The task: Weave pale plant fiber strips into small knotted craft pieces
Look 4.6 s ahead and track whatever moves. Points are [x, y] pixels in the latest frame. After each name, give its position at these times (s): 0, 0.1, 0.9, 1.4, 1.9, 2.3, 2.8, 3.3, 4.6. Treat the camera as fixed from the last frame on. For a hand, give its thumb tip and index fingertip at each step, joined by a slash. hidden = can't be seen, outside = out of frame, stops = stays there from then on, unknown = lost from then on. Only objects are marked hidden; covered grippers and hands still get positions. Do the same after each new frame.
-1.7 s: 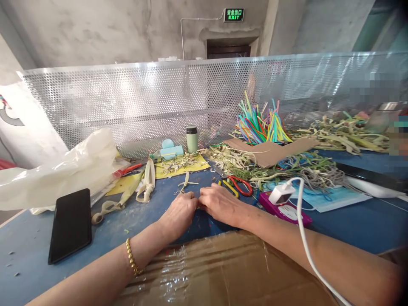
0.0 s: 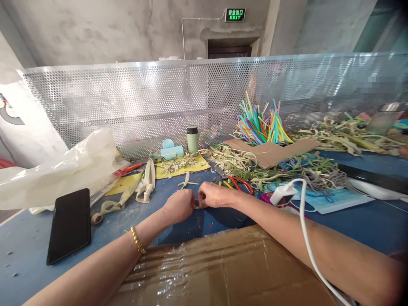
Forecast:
thin pale fiber strip: [196, 205] [196, 204] [197, 191] [192, 168] [200, 156] [194, 160] [199, 157] stops
left hand: [190, 205]/[193, 206] [190, 205]/[193, 206] [193, 198]/[195, 202] [192, 172]/[192, 175] [200, 163]/[200, 168] [198, 161]/[194, 165] [202, 158]/[202, 166] [204, 159]/[201, 164] [197, 161]/[193, 170]
right hand: [203, 207]/[204, 207] [203, 207]/[204, 207] [203, 190]/[200, 191] [194, 169]/[195, 172] [203, 158]/[204, 162] [194, 161]/[195, 167] [200, 160]/[204, 172] [202, 164]/[207, 174] [204, 161]/[203, 171]

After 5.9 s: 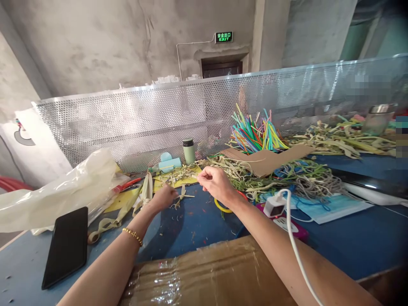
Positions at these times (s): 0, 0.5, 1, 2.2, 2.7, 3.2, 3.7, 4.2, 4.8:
thin pale fiber strip: [196, 177] [197, 173] [192, 174] [192, 175] [195, 176] [195, 174] [202, 164] hidden hidden
knotted pale husk craft piece: [182, 195] [186, 188] [189, 181] [186, 173] [191, 179] [193, 179] [194, 172] [194, 173] [198, 177]
left hand: [179, 193]/[173, 198] [188, 190]/[184, 188] [194, 185]/[188, 182] [192, 179]/[192, 184] [200, 186]/[195, 173] [199, 180]/[202, 190] [194, 178]/[196, 191] [196, 180]/[199, 191] [198, 181]/[200, 187]
right hand: [199, 178]/[200, 182] [199, 174]/[200, 178] [195, 171]/[196, 175] [195, 174]/[196, 178] [195, 177]/[197, 181] [194, 173]/[195, 176] [204, 166]/[206, 169] [197, 175]/[196, 179] [197, 176]/[196, 179]

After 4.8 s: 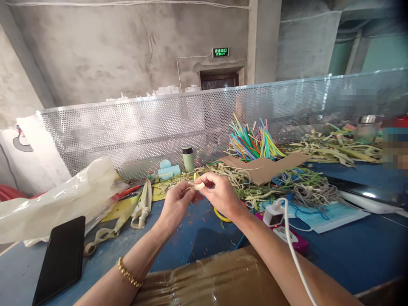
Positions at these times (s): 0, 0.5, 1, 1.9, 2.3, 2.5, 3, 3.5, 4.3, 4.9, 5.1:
knotted pale husk craft piece: [198, 186] [198, 186] [197, 184] [194, 183] [196, 183] [196, 184] [198, 181] [197, 183] [190, 189] [187, 191] [184, 190]
left hand: [197, 190]/[199, 195] [198, 190]/[199, 192] [200, 190]/[199, 193] [197, 189]/[196, 193] [197, 188]/[197, 190] [198, 190]/[198, 193] [200, 188]/[201, 191] [198, 189]/[193, 196] [190, 192]/[188, 197] [189, 200]/[185, 203] [185, 199]/[182, 201]
right hand: [196, 185]/[196, 188] [197, 185]/[197, 189] [198, 186]/[197, 191] [195, 190]/[197, 193] [197, 182]/[196, 185] [195, 187]/[196, 188] [198, 182]/[199, 187] [197, 185]/[198, 190] [190, 190]/[192, 195] [187, 193]/[190, 197] [185, 191]/[187, 196]

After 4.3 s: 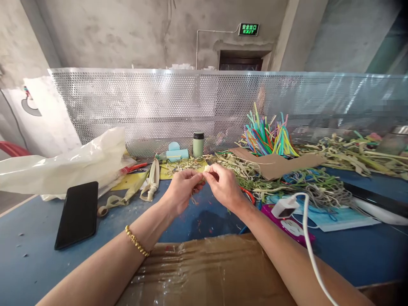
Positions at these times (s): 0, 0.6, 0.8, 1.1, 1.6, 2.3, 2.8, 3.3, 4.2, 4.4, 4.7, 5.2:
knotted pale husk craft piece: [205, 172] [202, 174] [200, 171] [198, 169] [200, 169] [200, 178] [201, 175] [204, 174] [200, 179] [201, 177] [199, 173] [193, 171]
left hand: [205, 175]/[203, 180] [204, 182]/[199, 184] [201, 181]/[197, 182] [201, 176]/[196, 178] [202, 176]/[198, 178] [206, 182]/[205, 182] [205, 175]/[203, 180] [205, 177]/[198, 181] [206, 183]/[202, 183] [206, 182]/[203, 183] [203, 180]/[200, 181] [198, 178]/[194, 178]
right hand: [205, 172]/[207, 178] [201, 175]/[203, 180] [200, 173]/[201, 178] [200, 176]/[198, 178] [201, 175]/[201, 178] [204, 174]/[206, 179] [203, 174]/[205, 180] [204, 176]/[205, 181] [201, 178]/[205, 183] [200, 175]/[203, 179] [200, 180]/[202, 185] [222, 168]/[221, 175]

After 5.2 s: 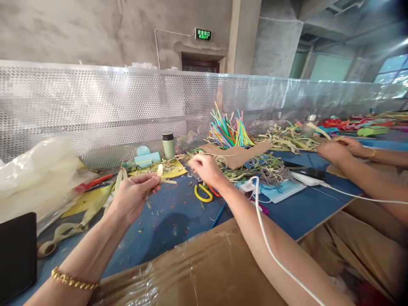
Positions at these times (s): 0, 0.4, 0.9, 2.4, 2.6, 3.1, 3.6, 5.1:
knotted pale husk craft piece: [159, 173] [161, 176] [165, 178] [167, 179] [167, 178] [153, 170] [160, 170] [153, 171]
red and yellow handled scissors: [207, 189] [207, 189] [198, 190] [175, 195] stops
thin green fiber strand: hidden hidden hidden hidden hidden [187, 157] [174, 166] [184, 163]
left hand: [165, 179]/[162, 180] [165, 181]/[162, 182] [168, 184]/[166, 186] [169, 183]/[168, 186] [168, 185]/[168, 188] [158, 174]/[158, 174] [161, 176]/[163, 175] [156, 177]/[155, 177]
right hand: [191, 165]/[191, 171] [208, 177]/[208, 176] [205, 184]/[202, 183] unknown

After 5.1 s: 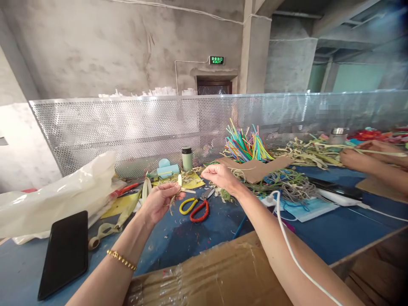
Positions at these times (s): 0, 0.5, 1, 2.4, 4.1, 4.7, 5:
knotted pale husk craft piece: [180, 183] [188, 183] [180, 182] [183, 182] [187, 181] stops
thin green fiber strand: [205, 176] [193, 181] [190, 183] [192, 182] [188, 186] stops
left hand: [182, 188]/[181, 187] [191, 190]/[190, 190] [186, 186]/[182, 187] [186, 187]/[184, 189] stops
right hand: [204, 173]/[205, 177] [192, 184]/[191, 188] [193, 186]/[192, 190] [195, 183]/[196, 187] unknown

